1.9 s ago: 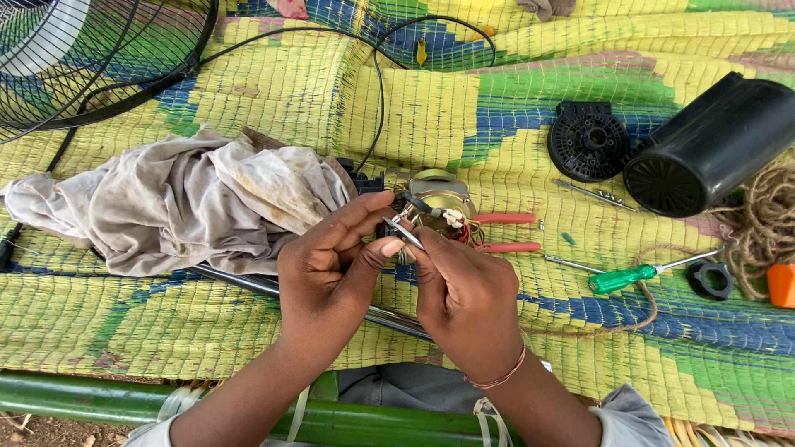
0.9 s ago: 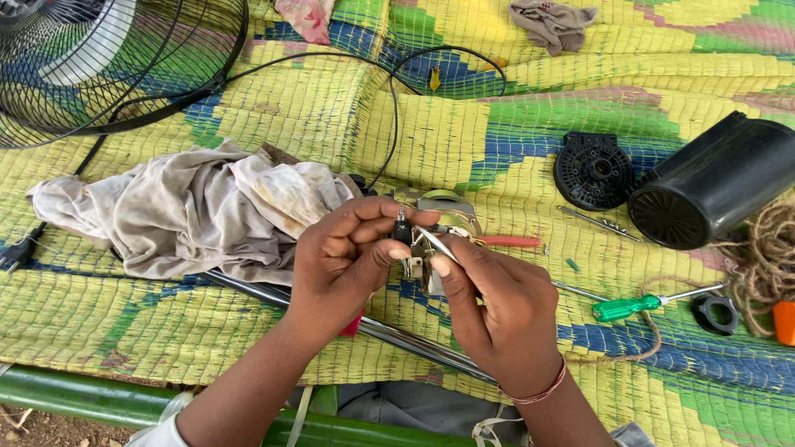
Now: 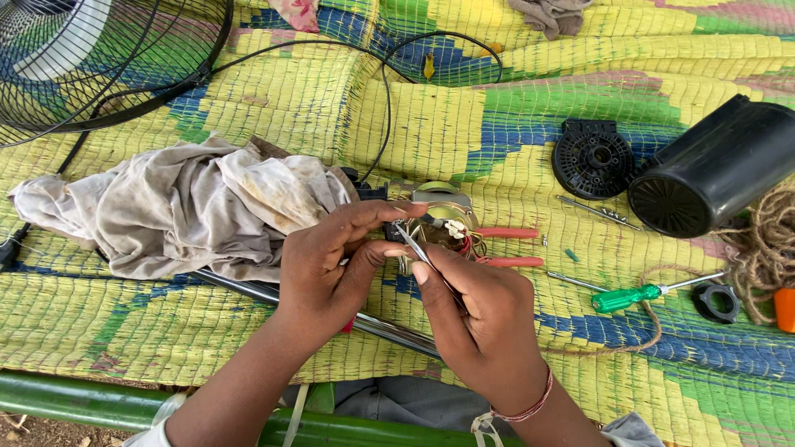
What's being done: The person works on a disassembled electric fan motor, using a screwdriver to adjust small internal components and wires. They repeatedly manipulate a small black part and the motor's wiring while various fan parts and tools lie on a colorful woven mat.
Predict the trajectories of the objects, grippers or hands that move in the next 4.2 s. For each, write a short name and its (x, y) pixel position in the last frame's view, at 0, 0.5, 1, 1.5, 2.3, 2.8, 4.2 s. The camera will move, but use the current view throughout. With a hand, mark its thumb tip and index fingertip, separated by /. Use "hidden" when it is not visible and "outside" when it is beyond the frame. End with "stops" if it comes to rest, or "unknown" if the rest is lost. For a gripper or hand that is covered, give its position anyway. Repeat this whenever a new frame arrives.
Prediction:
fan motor with black control housing: (368, 192) (368, 192) (368, 192) (368, 192) (368, 192) (368, 192) (323, 195)
large dirty white cloth: (193, 209) (193, 209) (193, 209) (193, 209) (193, 209) (193, 209) (211, 194)
thin metal screwdriver shaft: (420, 252) (422, 252) (417, 250) (417, 249) (504, 223) (558, 172) (494, 208)
small black plastic part: (394, 231) (395, 231) (393, 229) (392, 230) (404, 246) (344, 207) hidden
left hand: (386, 238)/(398, 211) (385, 236)/(397, 210) (386, 238)/(398, 210) (387, 239)/(394, 212) (399, 255)/(411, 230) (336, 190)/(360, 200) (161, 171)/(155, 162)
right hand: (420, 270)/(413, 250) (419, 271)/(408, 245) (418, 269)/(404, 248) (417, 269)/(400, 247) (491, 242)/(463, 252) (543, 192)/(521, 198) (471, 298)/(479, 195)

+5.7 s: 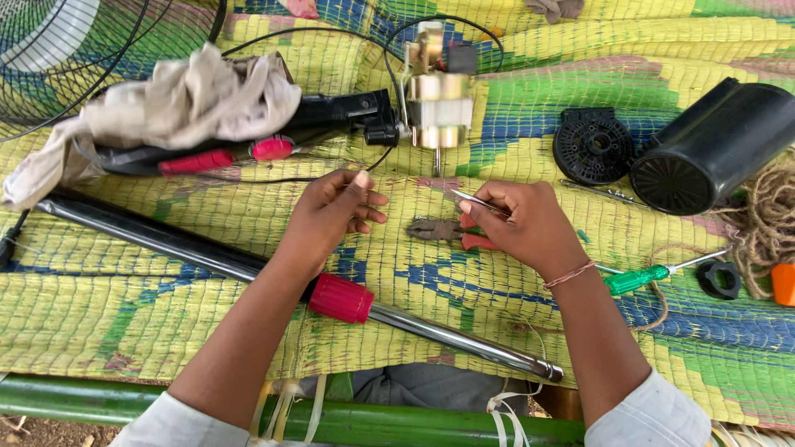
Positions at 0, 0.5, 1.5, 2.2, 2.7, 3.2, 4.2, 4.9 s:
thin metal screwdriver shaft: (478, 202) (465, 222) hidden hidden (521, 189) stops
small black plastic part: hidden (357, 178) (379, 202) (415, 206) stops
tiny silver metal terminal: (419, 184) (419, 184) hidden (437, 198) (455, 185) hidden hidden hidden
left hand: (364, 176)/(375, 186) (347, 166)/(367, 182) (384, 211)/(377, 198) (371, 172)/(376, 152) (361, 179)/(370, 174) (413, 165)/(421, 167) (471, 331)/(481, 307) (481, 239)/(502, 215)
right hand: (463, 208)/(471, 217) (449, 233)/(465, 236) (437, 226)/(428, 222) (440, 210)/(436, 190) (456, 194)/(461, 185) (470, 180)/(471, 171) (521, 322)/(523, 309) (497, 235)/(501, 222)

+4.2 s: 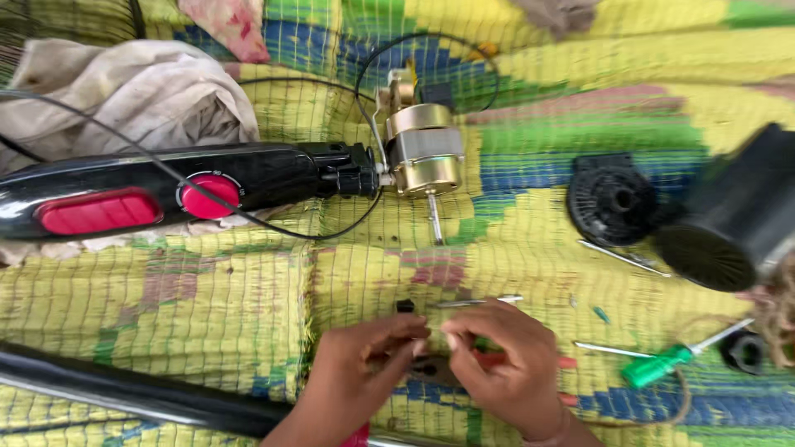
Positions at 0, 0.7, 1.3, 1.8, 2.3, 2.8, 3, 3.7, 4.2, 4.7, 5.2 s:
fan motor with black control housing: (267, 175) (267, 175) (267, 175) (267, 175) (267, 175) (267, 175) (267, 175) (270, 136) (276, 218) (263, 203) (274, 215)
small black plastic part: (405, 307) (405, 307) (405, 307) (405, 307) (405, 307) (405, 307) (405, 307) (405, 307) (448, 282) (487, 259) (523, 237)
tiny silver metal terminal: hidden hidden hidden (387, 218) (374, 202) (308, 159) (318, 159) (362, 163) (393, 165) (351, 105) (374, 153)
thin black electrical wire: (429, 35) (429, 35) (429, 35) (429, 35) (429, 35) (429, 35) (429, 35) (429, 35) (432, 23) (470, 139) (470, 139)
left hand: (412, 347)/(419, 324) (416, 260)/(431, 235) (388, 220)/(394, 209) (385, 221)/(390, 214) (372, 210)/(383, 207) (317, 164)/(326, 161) (337, 143)/(338, 137) (352, 44)/(352, 48) (389, 167)/(401, 170) (354, 110)/(367, 113) (376, 158)/(388, 165)
right hand: (452, 333)/(451, 320) (425, 255)/(426, 243) (420, 217)/(411, 184) (539, 223)/(544, 217) (548, 212)/(555, 200) (551, 200)/(554, 191) (541, 206)/(545, 198) (523, 198)/(530, 197) (454, 234)/(448, 190) (373, 262)/(377, 225) (518, 250)/(522, 236)

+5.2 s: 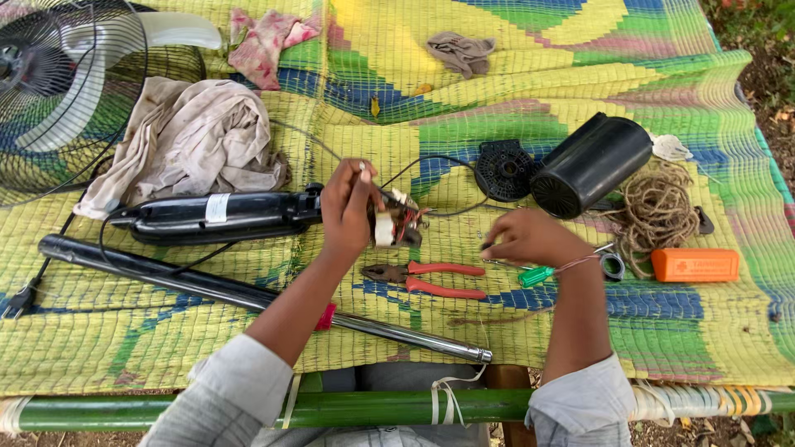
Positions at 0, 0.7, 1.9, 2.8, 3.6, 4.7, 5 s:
small black plastic part: (486, 246) hidden (525, 233) stops
tiny silver metal terminal: (363, 168) (379, 205) (396, 235) (377, 230) (406, 294) (404, 229) (405, 231)
thin black electrical wire: (447, 158) (440, 191) (419, 138) (418, 123) (420, 127) (420, 163) (420, 163)
left hand: (363, 172)/(374, 178) (384, 208)/(388, 207) (388, 238)/(408, 246) (372, 244)/(384, 247) (400, 293)/(409, 309) (400, 234)/(408, 239) (399, 236)/(407, 239)
right hand: (483, 257)/(489, 246) (441, 280)/(436, 265) (422, 271)/(418, 249) (423, 273)/(411, 256) (425, 271)/(416, 255) (451, 234)/(457, 234) (431, 278)/(422, 267)

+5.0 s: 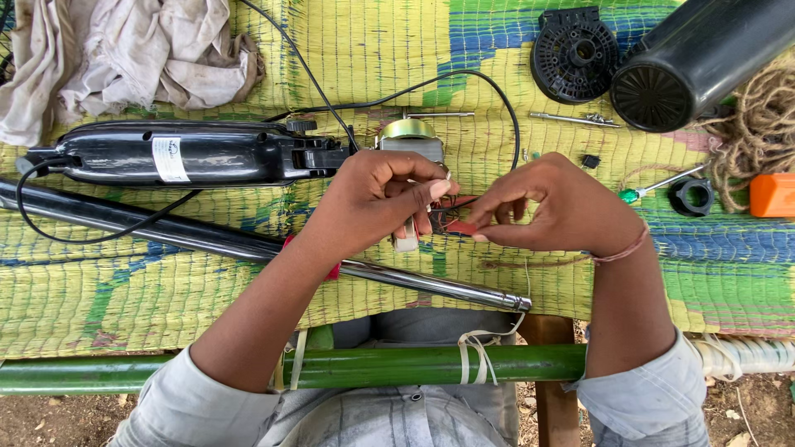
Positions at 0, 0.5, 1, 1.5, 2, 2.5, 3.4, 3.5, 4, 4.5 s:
tiny silver metal terminal: (447, 178) (446, 179) (434, 172) (425, 154) (394, 123) (392, 120) (390, 116) (393, 116) (415, 144) (441, 178)
thin black electrical wire: (472, 72) (470, 74) (487, 81) (498, 97) (497, 84) (492, 73) (488, 74) (487, 75) (484, 74) (480, 72)
left hand: (439, 187)/(448, 187) (438, 190)/(443, 192) (429, 183)/(426, 182) (419, 165)/(420, 140) (390, 132)/(413, 118) (389, 121)/(402, 126) (386, 118)/(402, 123) (388, 119)/(401, 122) (411, 146)/(420, 135) (437, 178)/(436, 174)
right hand: (479, 239)/(467, 225) (467, 242)/(466, 231) (465, 229)/(465, 223) (453, 222)/(455, 209) (456, 194)/(454, 182) (440, 213)/(445, 206) (452, 229)/(454, 216) (461, 235)/(456, 222) (442, 219)/(443, 206) (467, 200)/(461, 189)

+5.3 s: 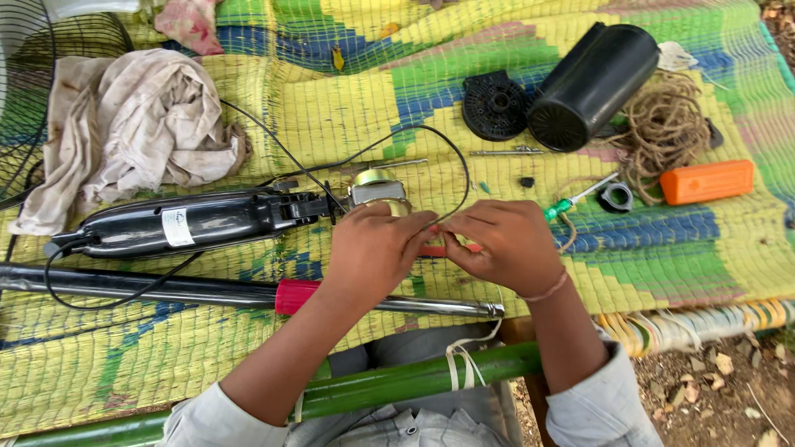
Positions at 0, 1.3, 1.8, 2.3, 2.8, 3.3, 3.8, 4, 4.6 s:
right hand: (445, 237)/(445, 227) (435, 221)/(441, 214) (474, 198)/(473, 199) (440, 228)/(442, 212) (443, 217)/(438, 212) (441, 218)/(435, 215) (440, 221)/(444, 220) (495, 174)/(493, 176) (443, 233)/(448, 216)

